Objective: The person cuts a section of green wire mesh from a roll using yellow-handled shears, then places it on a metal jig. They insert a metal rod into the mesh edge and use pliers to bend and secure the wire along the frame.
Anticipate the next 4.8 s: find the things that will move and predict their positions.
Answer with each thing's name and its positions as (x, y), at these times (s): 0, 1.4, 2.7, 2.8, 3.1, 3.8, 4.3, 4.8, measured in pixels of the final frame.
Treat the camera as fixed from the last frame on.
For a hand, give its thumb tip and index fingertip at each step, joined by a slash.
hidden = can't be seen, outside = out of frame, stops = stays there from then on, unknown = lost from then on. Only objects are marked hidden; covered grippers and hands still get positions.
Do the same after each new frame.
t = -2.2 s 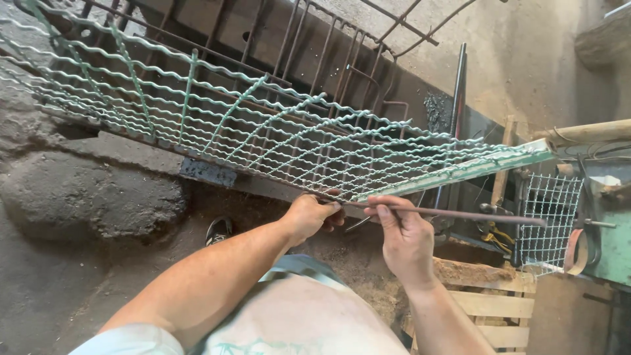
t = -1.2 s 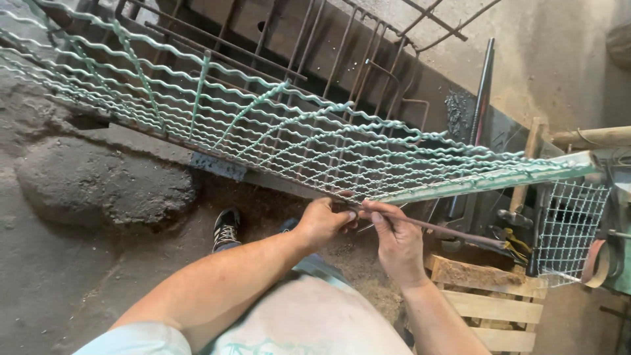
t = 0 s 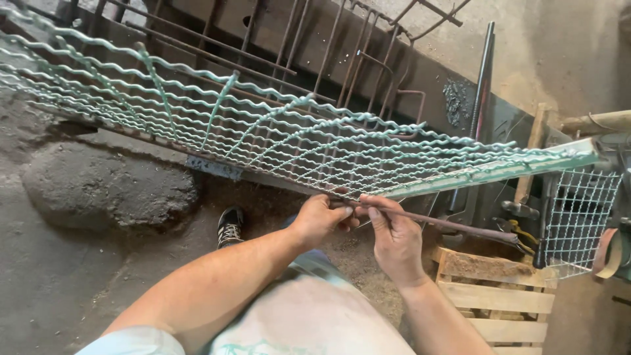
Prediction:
long rusty metal rod: (353, 203) (367, 208) (368, 208) (366, 208) (363, 208) (359, 209) stops
black long-handled pincers: hidden (440, 207) (416, 219) (417, 226) (389, 258) (361, 261) stops
left hand: (353, 210)/(357, 203) (352, 206)/(350, 195) (360, 211)/(360, 198) (359, 212)/(359, 198) (353, 208)/(351, 196) stops
right hand: (370, 208)/(363, 201) (398, 243)/(406, 229) (397, 228)/(392, 226) (395, 243)/(388, 234) (377, 295)/(369, 287) (362, 301)/(361, 275) (358, 321)/(359, 291) (353, 343)/(354, 311)

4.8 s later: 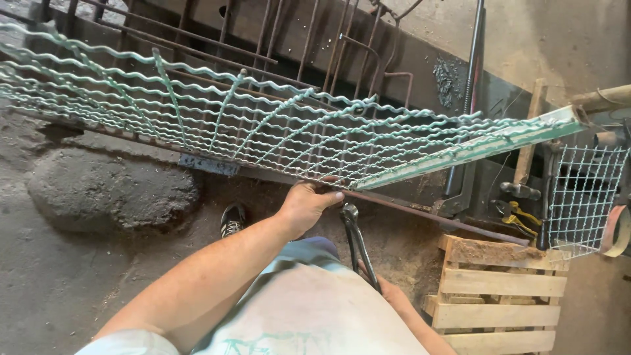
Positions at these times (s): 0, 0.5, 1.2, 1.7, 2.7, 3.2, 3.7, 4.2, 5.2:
black long-handled pincers: (357, 246) (356, 245) (358, 244) (357, 243) (411, 262) (361, 248) (358, 246) (359, 241) (362, 238)
right hand: (353, 330)/(354, 298) (359, 288)/(360, 259) (363, 291)/(361, 263) (365, 293)/(365, 263) (387, 301)/(388, 298) (359, 287)/(361, 255) (358, 286)/(360, 255) (355, 280)/(361, 246) (362, 270)/(365, 261)

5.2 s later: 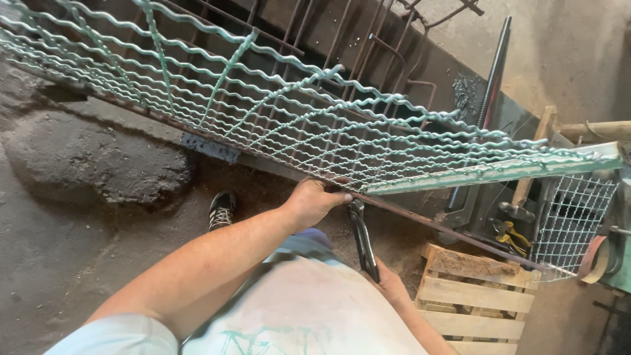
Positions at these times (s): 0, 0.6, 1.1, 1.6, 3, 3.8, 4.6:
left hand: (350, 197)/(351, 182) (348, 191)/(352, 182) (348, 189)/(354, 183) (341, 191)/(348, 182) (343, 197)/(340, 193) (336, 192)/(325, 197) (337, 193)/(328, 195)
right hand: (361, 272)/(363, 264) (358, 271)/(353, 275) (361, 285)/(358, 282) (355, 287)/(357, 284) (358, 283)/(359, 279) (348, 285)/(350, 271) (366, 283)/(380, 243)

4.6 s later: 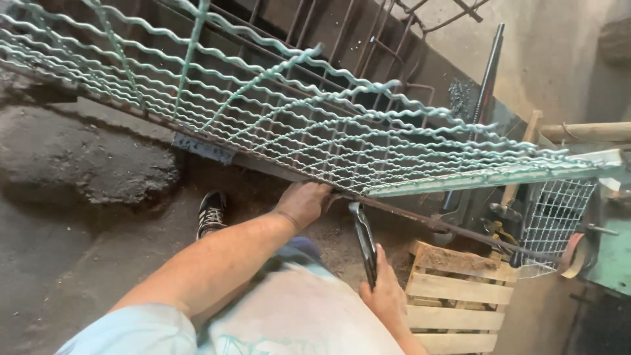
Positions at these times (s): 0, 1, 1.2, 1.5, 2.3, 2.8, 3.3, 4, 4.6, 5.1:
black long-handled pincers: (366, 244) (366, 246) (356, 243) (344, 241) (321, 239) (341, 238) (357, 248) (360, 239) stops
left hand: (338, 195)/(328, 197) (345, 192)/(337, 193) (330, 193)/(334, 193) (329, 191)/(337, 190) (322, 190)/(323, 198) (314, 194)/(320, 202) (342, 192)/(336, 193) stops
right hand: (366, 284)/(379, 244) (362, 263)/(350, 259) (349, 263)/(338, 263) (335, 256)/(321, 260) (303, 243)/(291, 256) (332, 248)/(320, 252) (354, 249)/(346, 271) (354, 257)/(357, 269) (356, 250)/(355, 262) (360, 249)/(361, 264)

